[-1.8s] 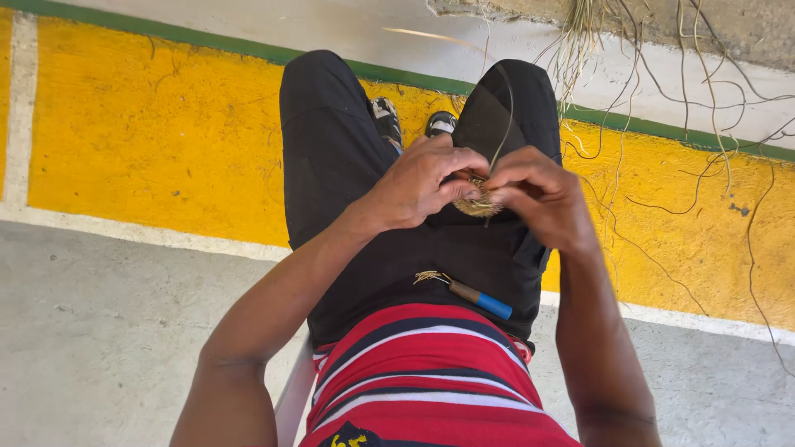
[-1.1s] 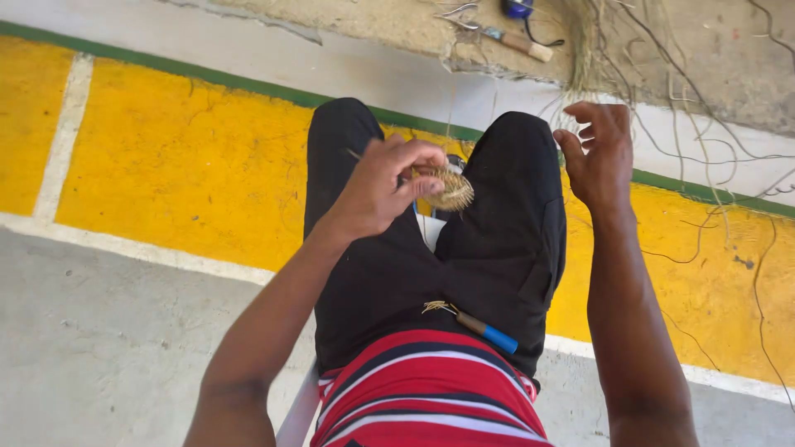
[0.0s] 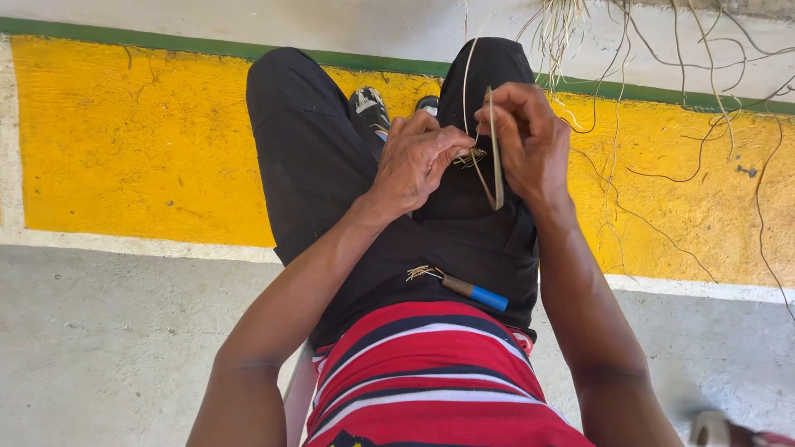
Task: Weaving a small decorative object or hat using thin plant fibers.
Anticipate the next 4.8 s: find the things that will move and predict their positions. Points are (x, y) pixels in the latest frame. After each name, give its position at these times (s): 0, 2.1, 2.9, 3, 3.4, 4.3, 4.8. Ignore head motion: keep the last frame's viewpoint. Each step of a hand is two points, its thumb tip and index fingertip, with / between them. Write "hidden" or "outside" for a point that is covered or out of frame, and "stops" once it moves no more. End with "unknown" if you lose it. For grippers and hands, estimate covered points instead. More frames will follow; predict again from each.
small round woven fiber disc: (470, 156) (407, 169) (425, 182) (425, 181) (426, 185) (433, 189) (448, 189)
long thin weaving fiber strand: (496, 155) (408, 81) (442, 43) (441, 43) (447, 32) (424, 116) (482, 93)
left hand: (464, 153)/(470, 145) (403, 149)/(404, 144) (421, 156)/(430, 157) (421, 155)/(429, 157) (421, 158)/(432, 161) (424, 162)/(438, 157) (424, 164)/(445, 152)
right hand: (489, 116)/(495, 97) (510, 1)/outside (469, 142)/(481, 132) (472, 141)/(484, 132) (472, 142)/(484, 131) (449, 172)/(444, 161) (502, 82)/(499, 80)

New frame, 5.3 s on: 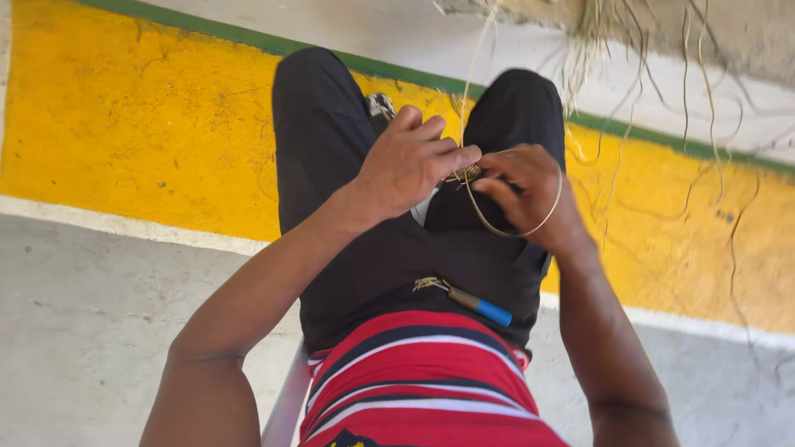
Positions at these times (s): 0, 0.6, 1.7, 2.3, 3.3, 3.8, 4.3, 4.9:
small round woven fiber disc: (465, 174) (483, 181) (478, 191) (479, 197) (484, 193) (480, 191) stops
long thin weaving fiber strand: (534, 230) (534, 236) (556, 215) (516, 274) (502, 148) (495, 83) (525, 73) (704, 93)
left hand: (451, 164)/(476, 152) (472, 180)/(473, 170) (472, 184)/(478, 178) (478, 191)/(493, 173) (475, 187)/(485, 172) (474, 179)/(484, 172) stops
right hand: (486, 178)/(492, 161) (499, 190)/(502, 182) (500, 178)/(506, 160) (512, 190)/(505, 178) unknown

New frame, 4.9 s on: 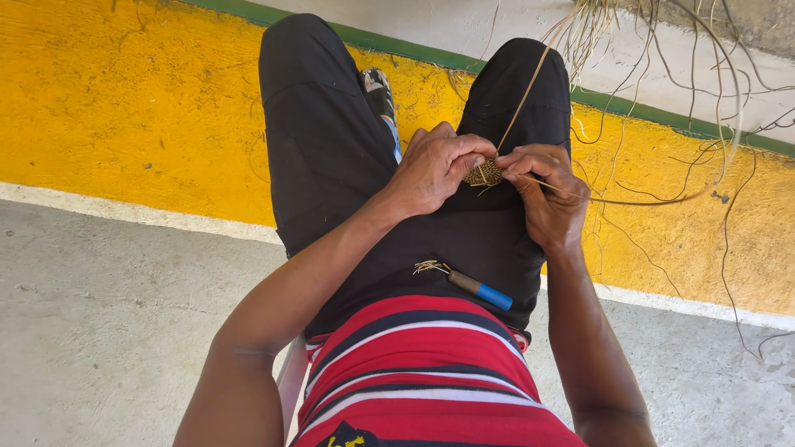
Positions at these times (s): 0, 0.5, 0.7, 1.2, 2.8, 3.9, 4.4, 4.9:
small round woven fiber disc: (483, 173) (482, 174) (492, 182) (491, 182) (484, 180) (490, 196) (483, 184) (476, 190)
long thin weaving fiber strand: (733, 75) (537, 46) (488, 285) (451, 255) (525, 291) (525, 274) (507, 190) (482, 77)
left hand: (481, 162)/(494, 153) (484, 163)/(496, 153) (483, 176)/(506, 165) (479, 181)/(506, 164) (477, 185)/(495, 172) (484, 189)/(497, 180) (475, 177)/(493, 168) (463, 171)/(471, 166)
right hand: (505, 172)/(509, 172) (498, 175)/(501, 165) (517, 163)/(512, 153) (494, 144)/(491, 140) unknown

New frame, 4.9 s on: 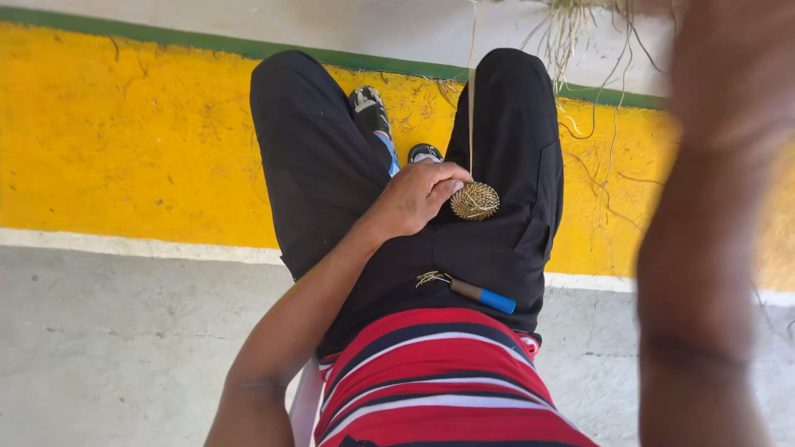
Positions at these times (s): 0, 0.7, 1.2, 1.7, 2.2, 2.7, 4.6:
long thin weaving fiber strand: (472, 93) (487, 76) (525, 70) (501, 323) (561, 115) (553, 207) hidden
left hand: (460, 183)/(469, 177) (461, 172)/(473, 171) (465, 179)/(479, 174) (475, 215)/(512, 198) (466, 189)/(488, 169) (476, 180)/(481, 174) (470, 181)/(480, 175)
right hand: (607, 16)/(629, 2) (505, 178)/(513, 170) (484, 194)/(484, 184) (497, 184)/(484, 181) (487, 214)/(488, 193) (494, 195)/(497, 184) unknown

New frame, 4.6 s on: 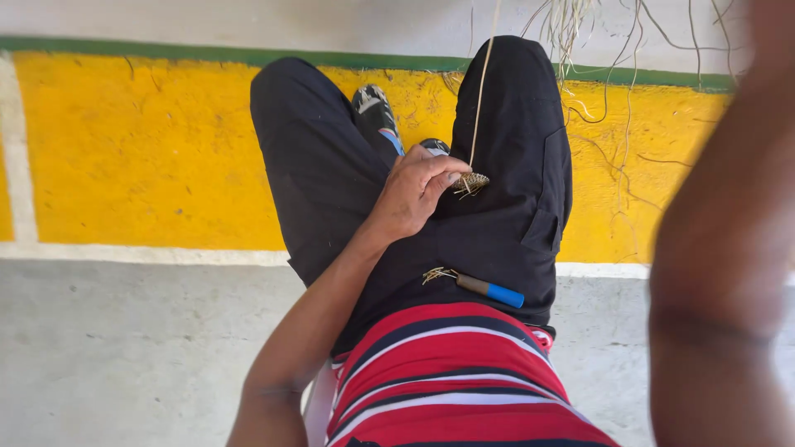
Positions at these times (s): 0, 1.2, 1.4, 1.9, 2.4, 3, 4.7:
long thin weaving fiber strand: hidden (510, 54) (513, 55) (525, 104) (592, 350) (545, 95) (461, 122)
left hand: (456, 174)/(467, 166) (464, 170)/(474, 160) (463, 171)/(474, 159) (460, 177)/(473, 156) (461, 194)/(482, 171) (467, 184)/(472, 177) (467, 188)/(483, 178)

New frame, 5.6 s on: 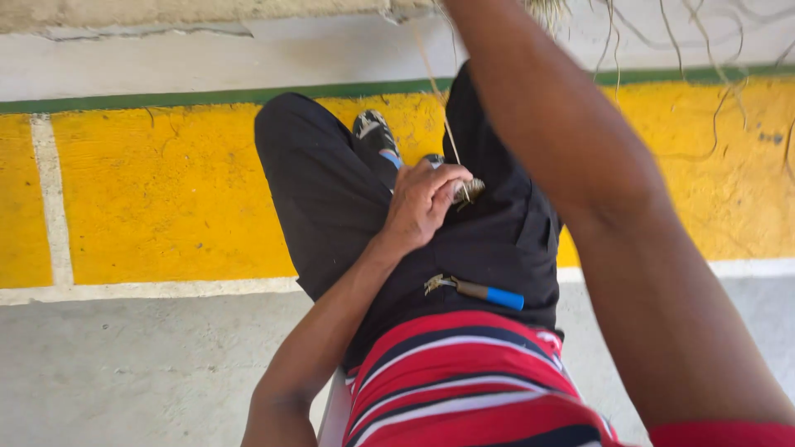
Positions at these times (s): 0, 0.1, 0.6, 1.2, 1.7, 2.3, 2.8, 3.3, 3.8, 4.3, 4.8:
long thin weaving fiber strand: (441, 105) (439, 102) (427, 83) (471, 77) (478, 73) (570, 326) (534, 289) (544, 244) (535, 230) (541, 268) (547, 316)
left hand: (457, 185)/(466, 175) (450, 175)/(454, 161) (457, 177)/(467, 169) (455, 176)/(468, 162) (455, 175)/(471, 161) (451, 190)/(465, 167) (457, 203)/(483, 178) (455, 185)/(457, 172) (457, 176)/(463, 167) (458, 177)/(472, 164) (457, 180)/(475, 166)

